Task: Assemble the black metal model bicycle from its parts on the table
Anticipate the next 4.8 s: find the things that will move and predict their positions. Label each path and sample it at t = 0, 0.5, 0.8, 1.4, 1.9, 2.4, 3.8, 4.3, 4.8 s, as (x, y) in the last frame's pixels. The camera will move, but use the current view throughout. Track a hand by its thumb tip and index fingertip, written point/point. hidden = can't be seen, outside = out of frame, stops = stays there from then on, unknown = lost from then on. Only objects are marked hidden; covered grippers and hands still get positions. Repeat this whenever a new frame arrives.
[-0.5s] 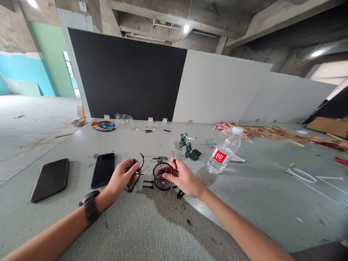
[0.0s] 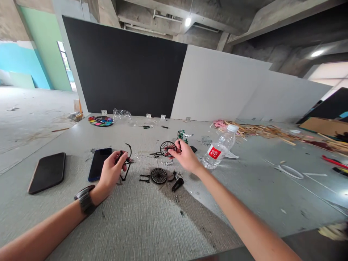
black model bicycle frame: (125, 162) (126, 163) (135, 171) (132, 169) stops
spoked model bicycle wheel: (168, 149) (166, 148) (166, 147) (156, 158) (156, 161) stops
black model chain guard: (177, 185) (177, 185) (177, 185) (177, 185) (177, 185) (175, 178) (167, 163) (170, 166) (172, 164)
left hand: (128, 153)/(128, 156) (129, 153)/(129, 156) (141, 161)/(141, 164) (138, 158)/(137, 162) (138, 159)/(138, 162) (138, 158)/(138, 162) (139, 159)/(139, 163) (134, 156)/(134, 161) (136, 156)/(136, 161)
right hand: (169, 150)/(179, 148) (167, 148)/(177, 147) (167, 147)/(177, 146) (155, 158)/(164, 157) (171, 166)/(179, 159) (170, 167)/(176, 163) (169, 153)/(176, 154) (168, 156)/(173, 158) (173, 153)/(179, 154)

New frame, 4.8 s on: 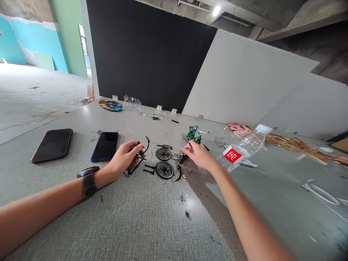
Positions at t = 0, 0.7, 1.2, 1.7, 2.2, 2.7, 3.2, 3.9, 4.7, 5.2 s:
black model bicycle frame: (138, 157) (139, 157) (140, 156) (140, 154) (143, 153) (145, 153) (145, 154) (146, 159) (146, 155) (145, 154)
black model chain guard: (183, 159) (181, 151) (170, 160) (167, 161) (168, 158) (162, 157) (159, 154) (150, 158) (148, 164) (147, 166)
small black screwdriver: (188, 143) (195, 139) (179, 142) (178, 144) (180, 142) (174, 149) (168, 155) (164, 160) (159, 162) (149, 170)
left hand: (144, 144)/(143, 149) (145, 145)/(144, 151) (143, 141)/(146, 146) (138, 140)/(144, 144) (142, 138)/(145, 145) (145, 140)/(147, 147) (147, 142)/(146, 150) (148, 146)/(148, 152) stops
right hand: (184, 148)/(191, 150) (182, 140)/(194, 142) (167, 147)/(179, 150) (165, 149)/(177, 152) (166, 147)/(180, 151) (161, 151)/(175, 157) (158, 153)/(170, 159) (156, 155)/(170, 163) (152, 162)/(164, 170) (155, 163)/(151, 172)

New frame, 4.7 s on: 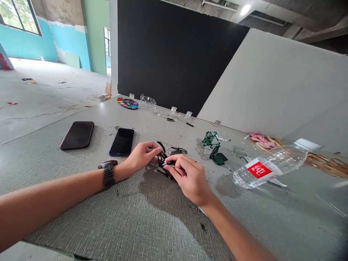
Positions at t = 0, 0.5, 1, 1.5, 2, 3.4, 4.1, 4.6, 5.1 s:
small black screwdriver: (177, 167) (165, 174) (175, 171) (174, 167) (181, 161) (187, 165) (181, 164) (182, 160) (183, 165)
left hand: (164, 148)/(162, 154) (163, 148)/(160, 154) (162, 147)/(161, 151) (165, 157)/(168, 154) (164, 156)/(164, 151) (165, 155)/(163, 147) (170, 170)/(172, 159) (170, 164)/(171, 159) (168, 160)/(169, 152)
right hand: (169, 166)/(182, 177) (171, 168)/(167, 177) (162, 173)/(173, 175) (168, 170)/(177, 172) (169, 163)/(183, 167) (177, 157)/(189, 171) (173, 159)/(185, 169) stops

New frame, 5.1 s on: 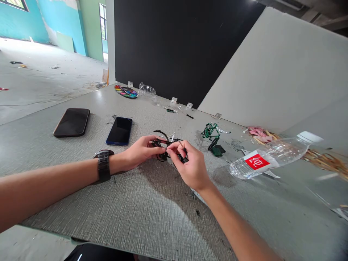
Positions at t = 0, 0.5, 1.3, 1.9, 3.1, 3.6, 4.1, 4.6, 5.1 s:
black model bicycle frame: (162, 145) (162, 142) (163, 141) (163, 143) (163, 141) (161, 138) stops
black model chain guard: (164, 154) (163, 147) (170, 148) (169, 146) (166, 146) (168, 144) stops
small black screwdriver: (182, 154) (176, 162) (196, 144) (191, 160) (184, 157) (190, 148) (186, 145) (187, 149) (190, 149)
left hand: (167, 149)/(168, 142) (162, 141)/(164, 137) (168, 151)/(167, 142) (167, 148)/(166, 140) stops
right hand: (171, 150)/(183, 158) (165, 155)/(177, 163) (176, 147)/(189, 156) (176, 151)/(187, 165) (175, 148)/(186, 161) (171, 149)/(186, 160) (168, 149)/(182, 156) (169, 150)/(185, 161) (170, 149)/(187, 159)

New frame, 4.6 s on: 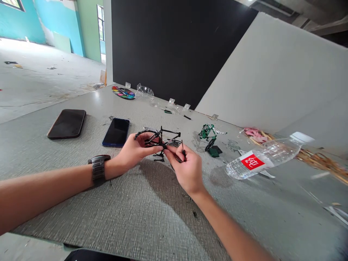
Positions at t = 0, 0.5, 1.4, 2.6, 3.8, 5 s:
black model bicycle frame: (158, 138) (159, 139) (161, 141) (171, 147) (153, 144) (151, 141)
black model chain guard: (165, 146) (166, 146) (168, 148) (171, 159) (161, 147) (158, 144)
small black screwdriver: (183, 150) (187, 150) (188, 148) (200, 141) hidden hidden
left hand: (163, 148)/(159, 141) (163, 148)/(159, 141) (166, 149)/(160, 145) (167, 143)/(169, 143) (165, 147)/(158, 143) (161, 142)/(156, 140)
right hand: (166, 151)/(182, 162) (167, 150)/(184, 160) (172, 148)/(184, 157) (183, 151)/(196, 151) (192, 146)/(188, 146) (199, 163)/(198, 164)

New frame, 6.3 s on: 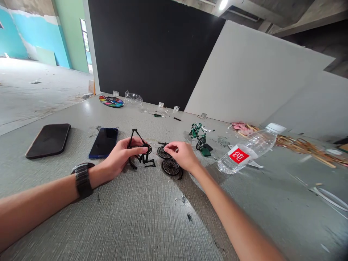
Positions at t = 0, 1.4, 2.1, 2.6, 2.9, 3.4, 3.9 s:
spoked model bicycle wheel: (164, 152) (167, 151) (153, 151) (152, 151) (153, 151) (153, 151) (154, 154)
right hand: (166, 149)/(165, 151) (165, 149)/(169, 146) (155, 151)/(150, 148) (152, 153)/(149, 147) (151, 153)/(150, 147) (153, 154)/(151, 147) (151, 155)/(153, 146)

